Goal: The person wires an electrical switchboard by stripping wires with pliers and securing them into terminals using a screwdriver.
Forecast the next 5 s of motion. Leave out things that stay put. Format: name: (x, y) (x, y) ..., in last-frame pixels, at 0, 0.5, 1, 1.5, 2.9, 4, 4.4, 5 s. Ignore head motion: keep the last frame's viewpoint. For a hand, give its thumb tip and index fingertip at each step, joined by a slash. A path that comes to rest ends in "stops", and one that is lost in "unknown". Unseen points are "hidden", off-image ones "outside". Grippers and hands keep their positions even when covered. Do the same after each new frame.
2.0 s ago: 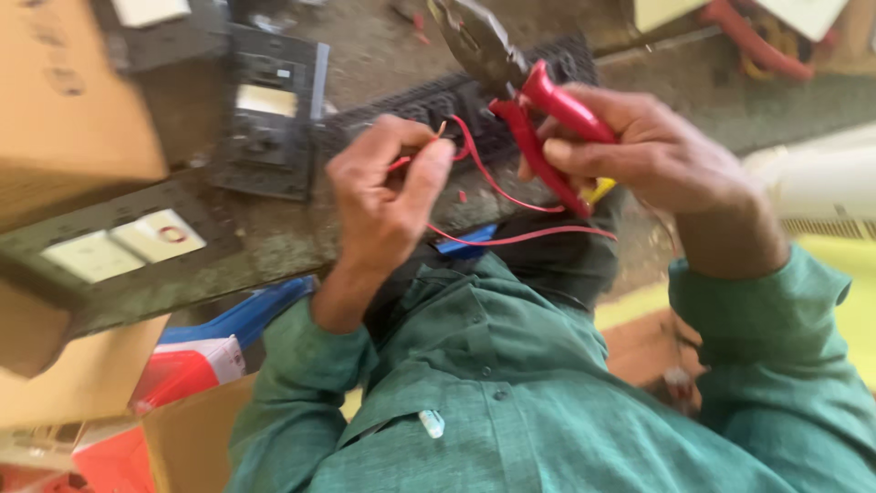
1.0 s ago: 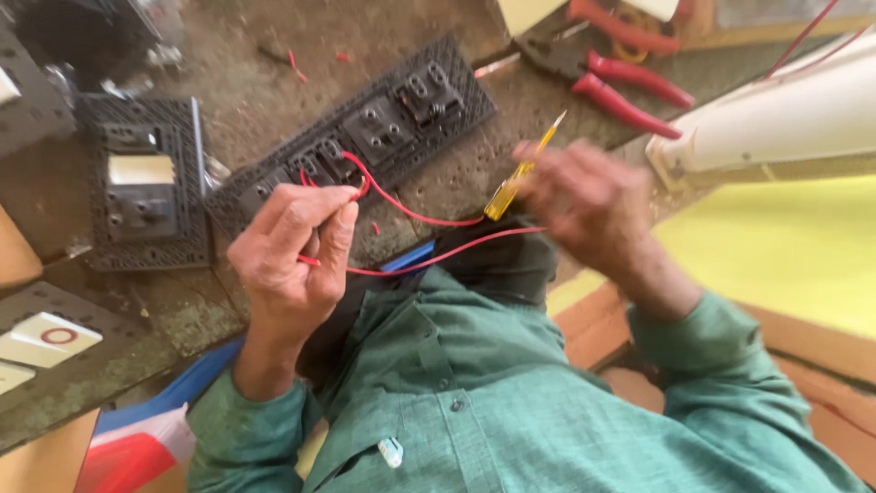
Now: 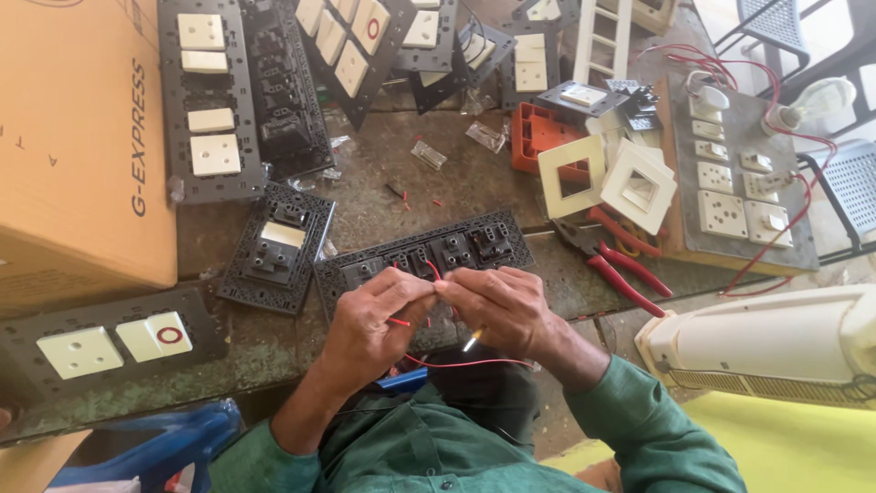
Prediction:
yellow tester screwdriver: (476, 337) (478, 281) (474, 323) (490, 312) (479, 285) (476, 327) stops
short red jumper wire: (418, 281) (419, 279) (432, 282) (439, 277) (429, 280) stops
long red wire: (458, 364) (462, 360) (450, 362) (440, 346) stops
left hand: (431, 303)/(435, 286) (427, 299)/(435, 280) (426, 302)/(433, 281) (425, 291)/(431, 271) (407, 301)/(423, 272) (420, 294)/(424, 272) (412, 301)/(425, 273) (407, 302)/(422, 271)
right hand: (454, 305)/(440, 284) (449, 282)/(472, 305) (456, 286)/(451, 280) (448, 282)/(470, 272) (444, 269)/(463, 286) (447, 275)/(445, 268) (448, 273)/(446, 269) (456, 269)/(439, 261)

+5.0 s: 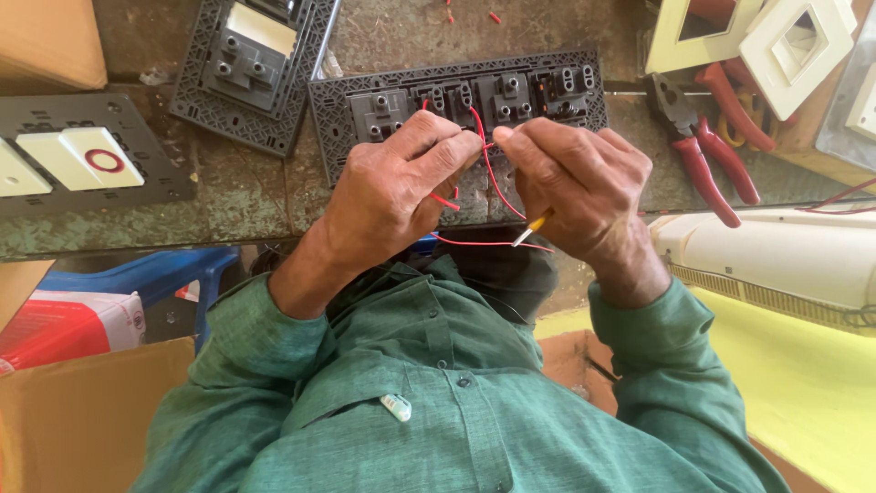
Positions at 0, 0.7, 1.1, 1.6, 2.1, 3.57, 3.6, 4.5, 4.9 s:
yellow tester screwdriver: (538, 223) (525, 216) (589, 146) (397, 146) (385, 124) (317, 138) (323, 138) (376, 103) (329, 124)
short red jumper wire: (479, 145) (476, 148) (426, 142) stops
long red wire: (482, 244) (483, 245) (448, 239) (419, 253) (387, 241) (393, 246) (393, 246) (395, 248) (383, 245)
left hand: (446, 177)/(477, 138) (456, 170)/(474, 140) (418, 193)/(392, 153) (358, 165)/(335, 134) (348, 162)/(334, 135) (347, 165)/(330, 132) (349, 166)/(330, 132) (352, 172)/(327, 134) (326, 178)/(306, 157)
right hand: (525, 144)/(508, 129) (507, 147)/(498, 133) (538, 149)/(554, 113) (444, 168)/(414, 130) (400, 121)/(389, 108) (320, 161)/(303, 124) (319, 158)/(310, 119) (365, 158)/(334, 128) (337, 150)/(309, 102)

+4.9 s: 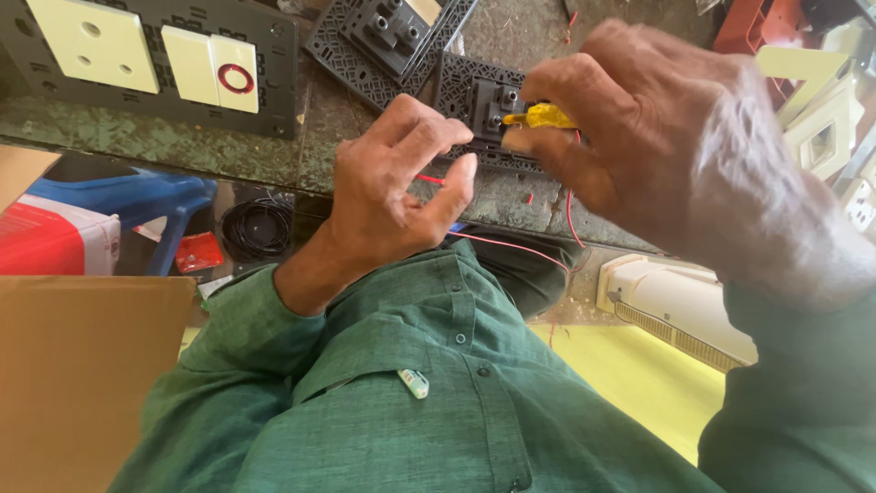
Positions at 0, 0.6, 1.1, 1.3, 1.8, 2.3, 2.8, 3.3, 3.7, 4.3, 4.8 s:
yellow tester screwdriver: (545, 116) (568, 136) (562, 284) (664, 272) (647, 205) (612, 183) (604, 187) (603, 186) (599, 186) stops
short red jumper wire: (557, 153) (557, 153) (557, 153) (557, 153) (536, 112) (514, 120) (511, 112) (510, 110) (504, 118) stops
long red wire: (509, 244) (526, 243) (478, 294) (565, 227) (584, 141) (567, 133) (577, 125) (585, 123) (584, 116) (588, 103) (586, 104)
left hand: (469, 159)/(466, 132) (413, 222)/(463, 193) (611, 339)/(658, 246) (593, 212)/(605, 147) (566, 162)/(570, 144) (510, 179)/(532, 153) (491, 174)/(497, 148) (477, 148)/(475, 138) (473, 161)/(463, 154) (483, 158)/(480, 132) (486, 157)/(471, 136)
right hand: (531, 142)/(543, 89) (537, 141)/(560, 86) (523, 280)/(527, 262) (614, 236)/(618, 221) (611, 176)/(623, 162) (567, 163)/(623, 118) (561, 161)/(616, 116) (563, 160)/(609, 118) (555, 164)/(600, 110) (556, 159)/(596, 115) (554, 161)/(594, 116)

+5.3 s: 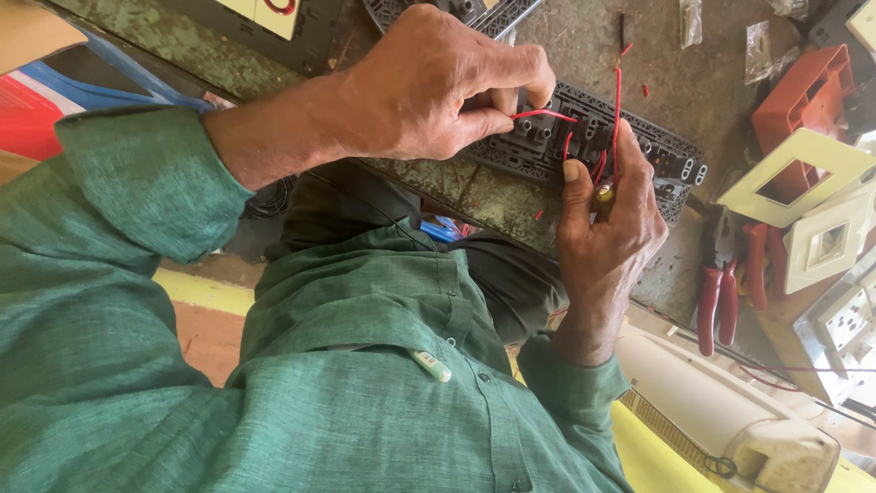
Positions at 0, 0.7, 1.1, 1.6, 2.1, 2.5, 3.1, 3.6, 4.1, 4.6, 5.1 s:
yellow tester screwdriver: (604, 194) (634, 220) (728, 404) (722, 242) (629, 110) (607, 103) (598, 89) (587, 100) (583, 100) (574, 97) (575, 118)
short red jumper wire: (534, 112) (562, 109) (575, 100) (563, 106) (526, 99) stops
long red wire: (616, 120) (616, 137) (650, 385) (583, 399) stops
left hand: (509, 126)/(524, 97) (506, 118)/(533, 104) (517, 110)/(549, 101) (513, 110)/(549, 90) (501, 111)/(554, 58) (501, 115)/(556, 48) (505, 111)/(558, 44) (501, 113)/(558, 38) (498, 114)/(556, 33) (497, 112)/(551, 26) (502, 109)/(564, 1)
right hand: (572, 161)/(625, 124) (610, 180)/(628, 162) (709, 273)/(748, 266) (683, 169)/(725, 140) (591, 128)/(725, 54) (566, 116)/(674, 51) (559, 111)/(652, 34) (541, 109)/(621, 34) (540, 111)/(619, 38) (547, 113)/(597, 50) (519, 97)/(593, 48)

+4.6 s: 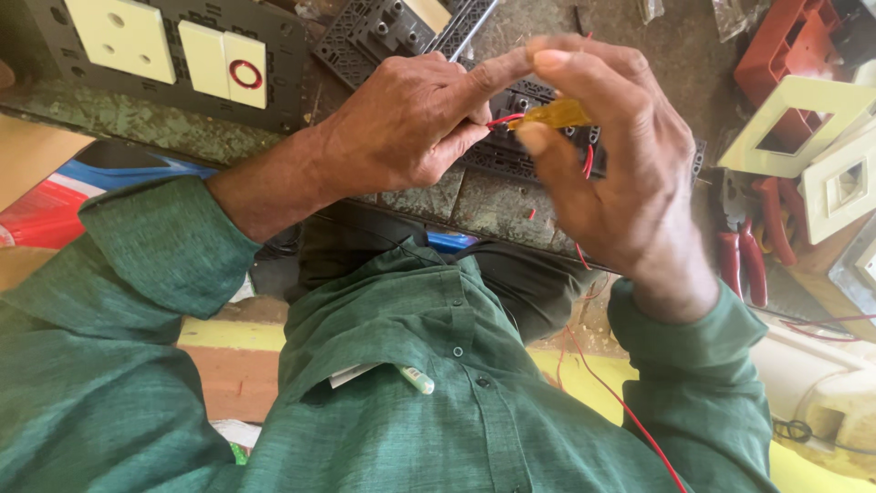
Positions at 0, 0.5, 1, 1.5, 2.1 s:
yellow tester screwdriver: (558, 114) (564, 132) (564, 118) (565, 133) (561, 122)
left hand: (489, 134)/(522, 51) (493, 130)/(529, 28) (493, 136)/(531, 26) (491, 135)/(528, 29) (496, 141)/(533, 37)
right hand: (536, 131)/(570, 72) (507, 123)/(565, 72) (527, 129)/(568, 67) (511, 125)/(557, 61) (513, 128)/(560, 69)

